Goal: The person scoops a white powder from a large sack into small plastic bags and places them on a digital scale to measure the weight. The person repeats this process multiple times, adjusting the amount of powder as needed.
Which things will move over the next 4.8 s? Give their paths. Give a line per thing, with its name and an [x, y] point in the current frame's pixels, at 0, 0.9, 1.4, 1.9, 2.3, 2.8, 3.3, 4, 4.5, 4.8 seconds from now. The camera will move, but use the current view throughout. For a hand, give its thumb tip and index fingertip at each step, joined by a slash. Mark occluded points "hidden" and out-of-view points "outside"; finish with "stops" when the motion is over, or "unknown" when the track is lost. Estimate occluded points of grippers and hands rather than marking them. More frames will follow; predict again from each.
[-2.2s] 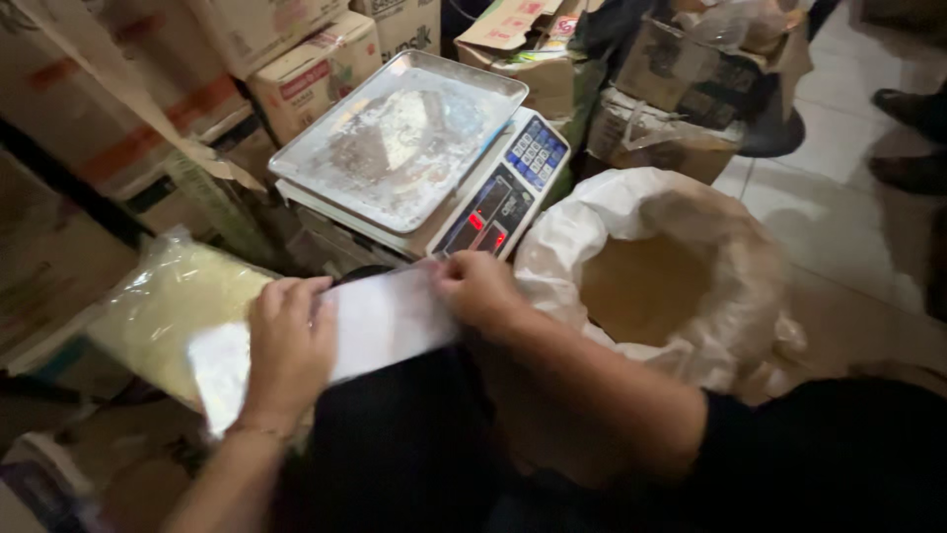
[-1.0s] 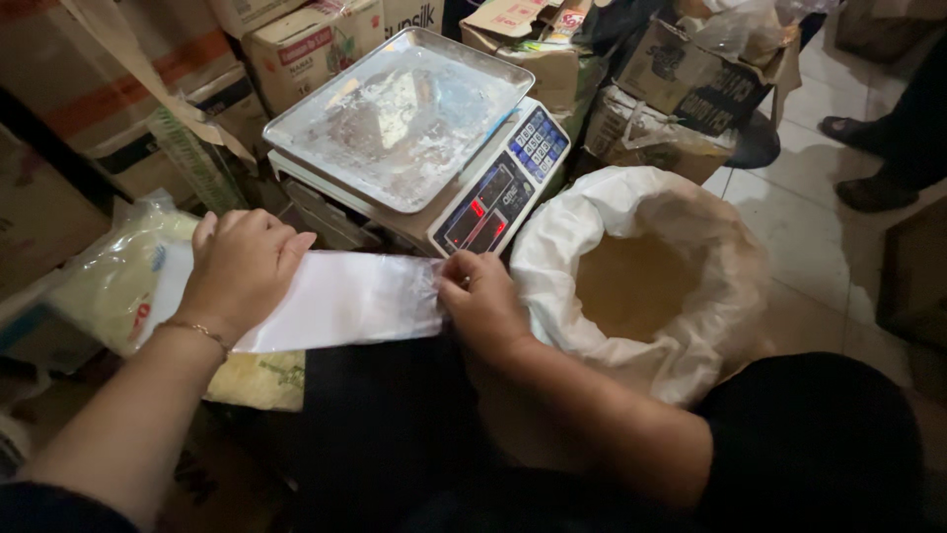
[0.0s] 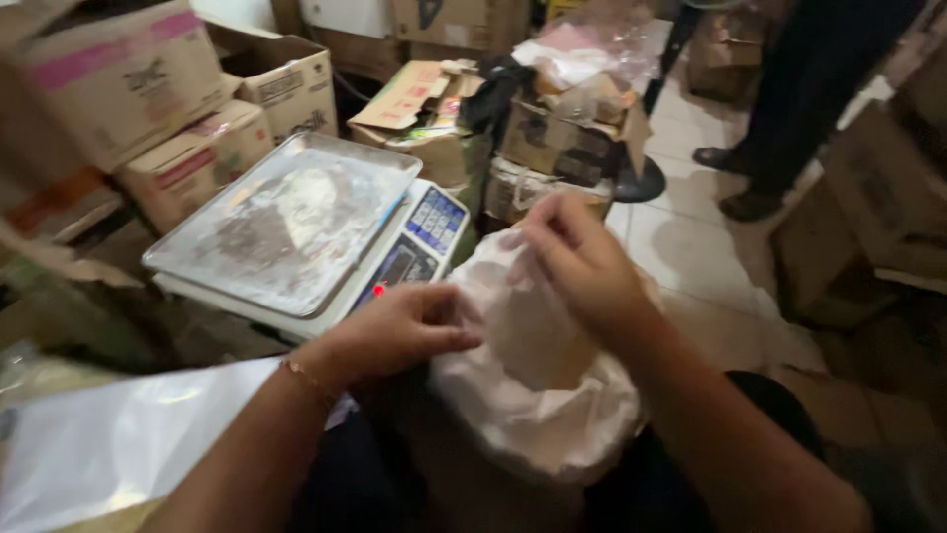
small clear plastic bag: [488, 296] [506, 393] [516, 389] [520, 401] [511, 429] [526, 430] [503, 418] [497, 403] stops
left hand: [476, 337]/[478, 322] [515, 359]/[501, 373] [516, 371]/[514, 378] [504, 385]/[488, 401] [494, 397]/[487, 388] [501, 406]/[516, 397] [482, 405]/[499, 394] [477, 395]/[494, 377] stops
right hand: [535, 231]/[532, 234] [504, 393]/[507, 375] [518, 406]/[527, 375] [549, 401]/[533, 360] [536, 454]/[496, 409] [553, 410]/[530, 415] [549, 354]/[546, 341] [499, 381]/[501, 374] [510, 362]/[520, 357] [532, 304]/[542, 299]

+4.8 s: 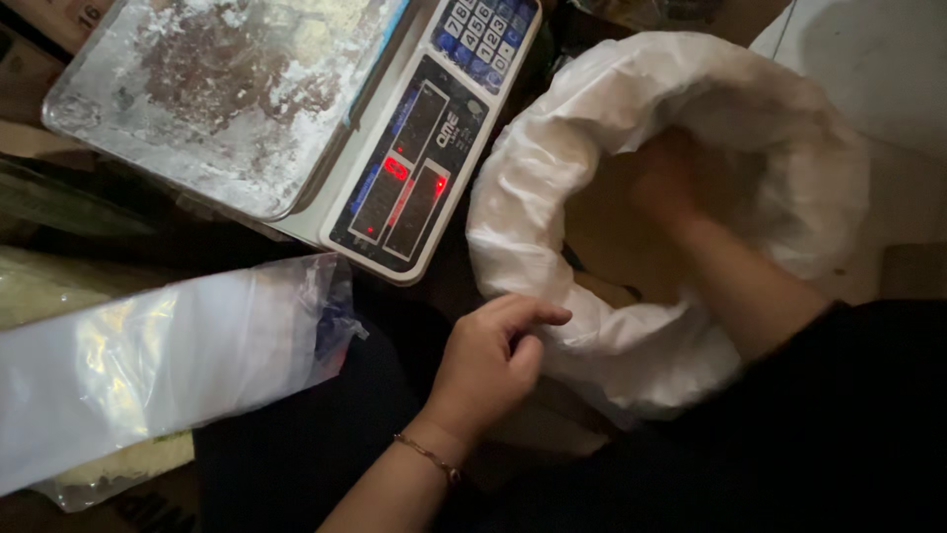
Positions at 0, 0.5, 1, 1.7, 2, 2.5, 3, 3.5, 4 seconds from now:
small clear plastic bag: [565, 352] [567, 346] [572, 293] [603, 305] [598, 294] [583, 284] [607, 278] [654, 256] [677, 280]
clear plastic scoop: hidden hidden hidden hidden hidden hidden [640, 213] [809, 223] [918, 227]
left hand: [529, 338]/[558, 314] [530, 336]/[560, 315] [532, 290]/[570, 249] [559, 293]/[596, 265] [553, 281]/[585, 258] [540, 273]/[570, 249] [577, 268]/[594, 235] [639, 237]/[642, 202] [702, 237]/[698, 204]
right hand: [621, 155]/[636, 144] [527, 156]/[538, 146] [639, 171]/[648, 156] [674, 190]/[686, 174] [668, 210]/[677, 205] [539, 194]/[535, 201] [651, 241]/[625, 243] [915, 305]/[898, 204] outside

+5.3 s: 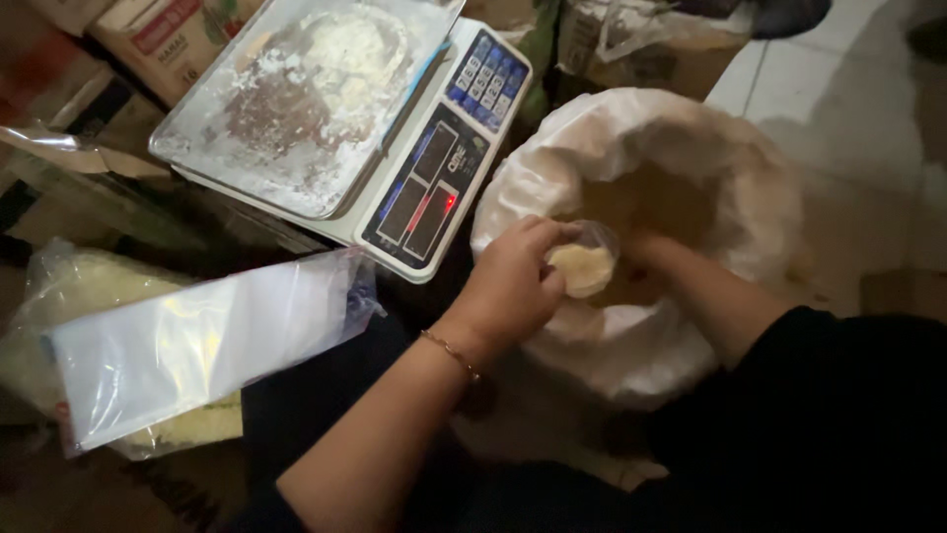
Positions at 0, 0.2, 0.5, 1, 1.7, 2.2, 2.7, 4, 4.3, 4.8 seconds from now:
small clear plastic bag: [582, 266] [585, 265] [584, 264] [613, 255] [616, 245] [615, 261] [607, 259] [330, 80] [351, 94] [351, 94]
clear plastic scoop: hidden hidden [631, 250] [752, 207] [772, 186] hidden hidden hidden hidden hidden
left hand: [554, 271]/[579, 236] [558, 266]/[584, 227] [556, 257]/[578, 219] [601, 240]/[618, 215] [599, 247]/[627, 220] [637, 231]/[639, 212] [609, 149]/[610, 125] [525, 294]/[524, 282] [525, 288]/[521, 284] [545, 300]/[542, 289]
right hand: [594, 281]/[598, 245] [553, 273]/[557, 244] [604, 266]/[605, 235] [802, 248]/[827, 164] [817, 225]/[849, 145] [617, 278]/[623, 272] [638, 231]/[658, 236] [372, 29]/[379, 66] [547, 98]/[548, 107] [607, 309]/[633, 306]

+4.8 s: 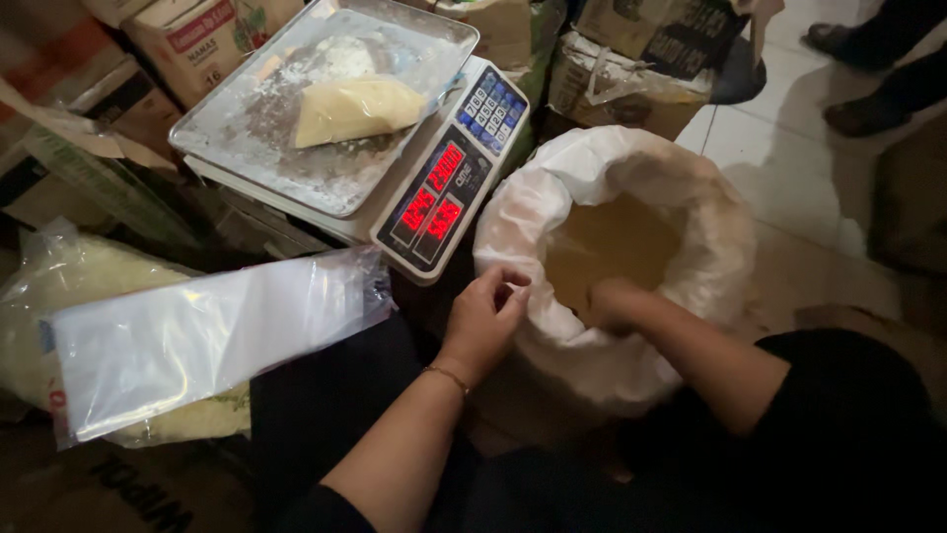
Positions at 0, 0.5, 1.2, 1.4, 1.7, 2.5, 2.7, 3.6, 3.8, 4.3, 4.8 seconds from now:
blue plastic spoon: hidden hidden hidden hidden [576, 273] [581, 265] [615, 253] [468, 61] [442, 55] [595, 98] [577, 284]
left hand: [526, 291]/[524, 283] [521, 290]/[519, 282] [524, 281]/[523, 274] [528, 281]/[525, 273] [525, 282]/[523, 273] [516, 278]/[513, 263] [517, 277]/[512, 263] [519, 272]/[507, 259] [522, 271]/[509, 257] [519, 267]/[509, 258] [513, 268]/[508, 265]
right hand: [575, 315]/[598, 314] [569, 306]/[586, 302] [546, 298]/[554, 295] [544, 287]/[547, 281] [600, 303]/[604, 292] [622, 277]/[619, 290] [660, 268]/[650, 280] [509, 35]/[506, 66] [474, 45]/[483, 47] [666, 85]/[671, 115] [586, 301]/[594, 293]

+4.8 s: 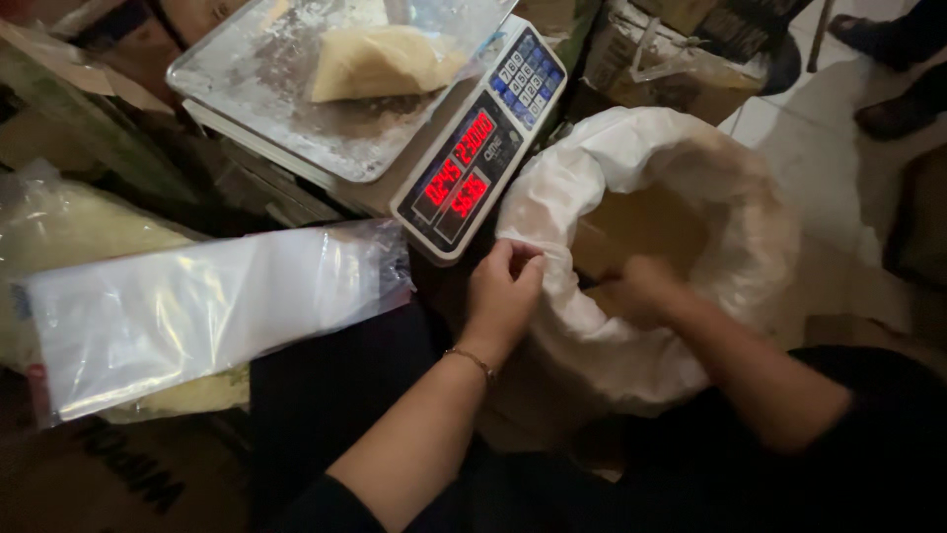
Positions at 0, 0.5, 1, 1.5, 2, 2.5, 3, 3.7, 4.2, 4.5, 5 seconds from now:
blue plastic spoon: [595, 278] [623, 263] [635, 179] [669, 230] [586, 280] [688, 218] [577, 40] [600, 20] [608, 265] hidden hidden
right hand: [603, 297]/[611, 289] [675, 273]/[664, 285] [719, 193]/[689, 197] [745, 241]/[728, 256] [611, 293]/[614, 289] [766, 236]/[747, 257] [651, 29]/[633, 48] [696, 19]/[684, 23] [654, 277]/[653, 276] [606, 201]/[599, 202] [442, 8]/[456, 27]

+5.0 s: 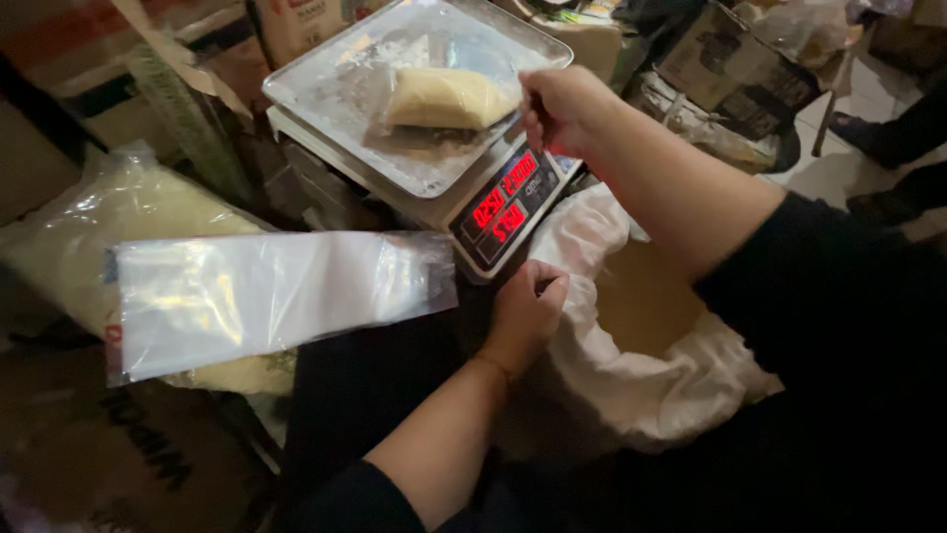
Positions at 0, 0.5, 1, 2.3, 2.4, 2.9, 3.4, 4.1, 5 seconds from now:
small clear plastic bag: [448, 99] [625, 106] [699, 310] [660, 353] [665, 349] [646, 349] [669, 356] [648, 357] [722, 307]
left hand: [563, 279]/[559, 278] [564, 137]/[557, 108] [725, 281]/[722, 274] [713, 348]/[697, 272] [696, 379]/[703, 280] [699, 324]/[688, 330] [751, 274]/[731, 297] [700, 299]/[707, 297] [773, 330]/[783, 250]
right hand: [516, 70]/[524, 86] outside/[699, 6] [747, 321]/[766, 321] [681, 330]/[674, 329] [693, 332]/[682, 326] [726, 303]/[717, 303] [700, 340]/[671, 283] [637, 304]/[645, 297] [760, 273]/[726, 282]

